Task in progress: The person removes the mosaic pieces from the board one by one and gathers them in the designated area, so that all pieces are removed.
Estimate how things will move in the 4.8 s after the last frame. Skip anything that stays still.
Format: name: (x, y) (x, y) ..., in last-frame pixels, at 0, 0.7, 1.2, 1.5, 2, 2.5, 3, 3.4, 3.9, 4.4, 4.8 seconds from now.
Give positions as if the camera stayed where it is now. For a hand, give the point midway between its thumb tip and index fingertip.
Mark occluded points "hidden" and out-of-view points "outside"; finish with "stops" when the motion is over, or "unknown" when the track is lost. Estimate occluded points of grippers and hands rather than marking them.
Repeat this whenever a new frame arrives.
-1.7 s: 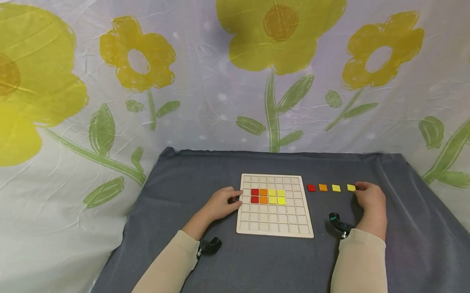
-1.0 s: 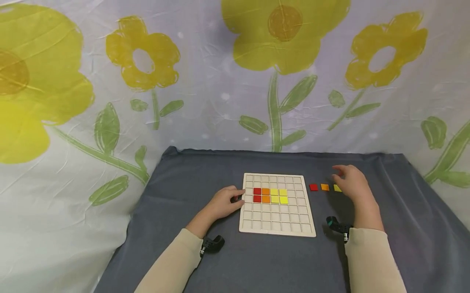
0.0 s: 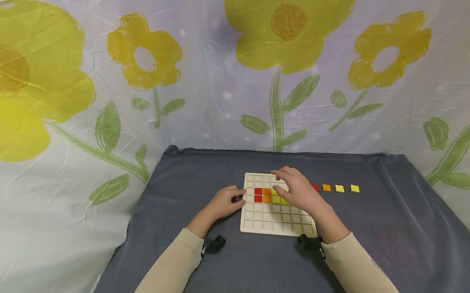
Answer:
red square tile: (258, 191) (258, 191) (258, 191) (258, 190) (257, 190) (261, 186) (277, 176) (296, 171) (317, 182) (318, 196) (318, 196)
right hand: (266, 180) (254, 191) (255, 191) (254, 190) (255, 190) (259, 187) (273, 177) (293, 171) (312, 181) (314, 195) (313, 193)

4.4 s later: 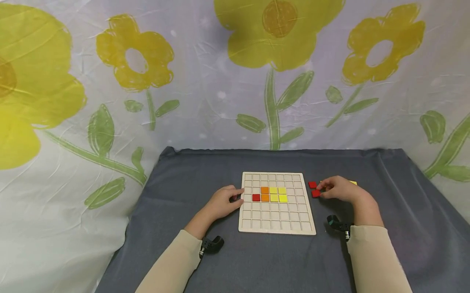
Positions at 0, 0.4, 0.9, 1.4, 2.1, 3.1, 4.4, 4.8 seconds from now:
right hand: (311, 192) (311, 190) (307, 176) (291, 173) (268, 179) (261, 190) (259, 189) (264, 183)

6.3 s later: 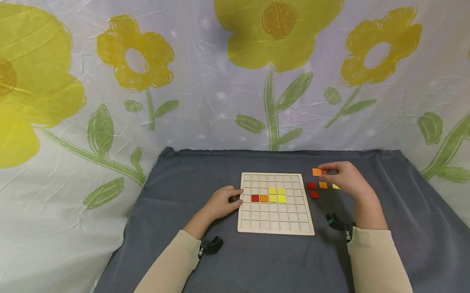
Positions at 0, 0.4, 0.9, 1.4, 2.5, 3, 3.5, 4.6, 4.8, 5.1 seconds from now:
orange square tile: (316, 172) (325, 182) (327, 194) (325, 195) hidden (326, 195) stops
right hand: (311, 173) (320, 181) (322, 194) (321, 192) (285, 173) (268, 184) (267, 191) stops

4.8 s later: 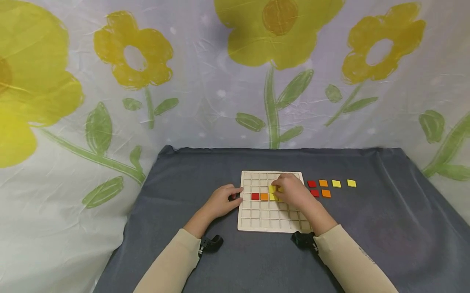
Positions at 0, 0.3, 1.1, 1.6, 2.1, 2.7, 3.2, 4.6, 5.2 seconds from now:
yellow square tile: (272, 189) (274, 188) (292, 189) (305, 187) (322, 182) (340, 187) (341, 194) hidden (341, 194)
right hand: (267, 189) (269, 189) (287, 189) (301, 187) (317, 183) (334, 187) (335, 192) (311, 174) (283, 184)

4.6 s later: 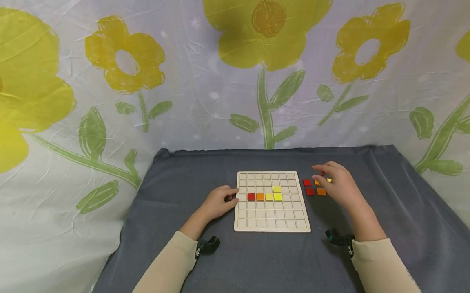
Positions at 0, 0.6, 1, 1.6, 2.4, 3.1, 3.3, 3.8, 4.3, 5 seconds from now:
yellow square tile: (277, 189) (277, 189) (277, 189) (277, 189) (277, 190) (279, 184) (283, 181) (303, 171) (326, 167) (346, 175)
right hand: (305, 173) (278, 183) (272, 191) (273, 189) (272, 190) (275, 185) (280, 181) (300, 171) (321, 167) (340, 174)

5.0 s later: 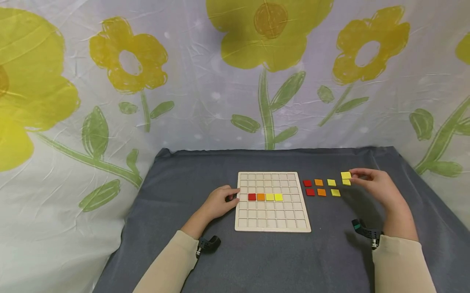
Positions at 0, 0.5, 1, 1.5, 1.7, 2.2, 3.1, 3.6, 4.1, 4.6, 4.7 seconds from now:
yellow square tile: (346, 175) (350, 186) (350, 193) stops
right hand: (340, 174) (345, 184) (347, 191) (348, 189) (347, 184) (334, 175) (290, 179) (269, 186) (253, 195) (250, 200) (250, 199)

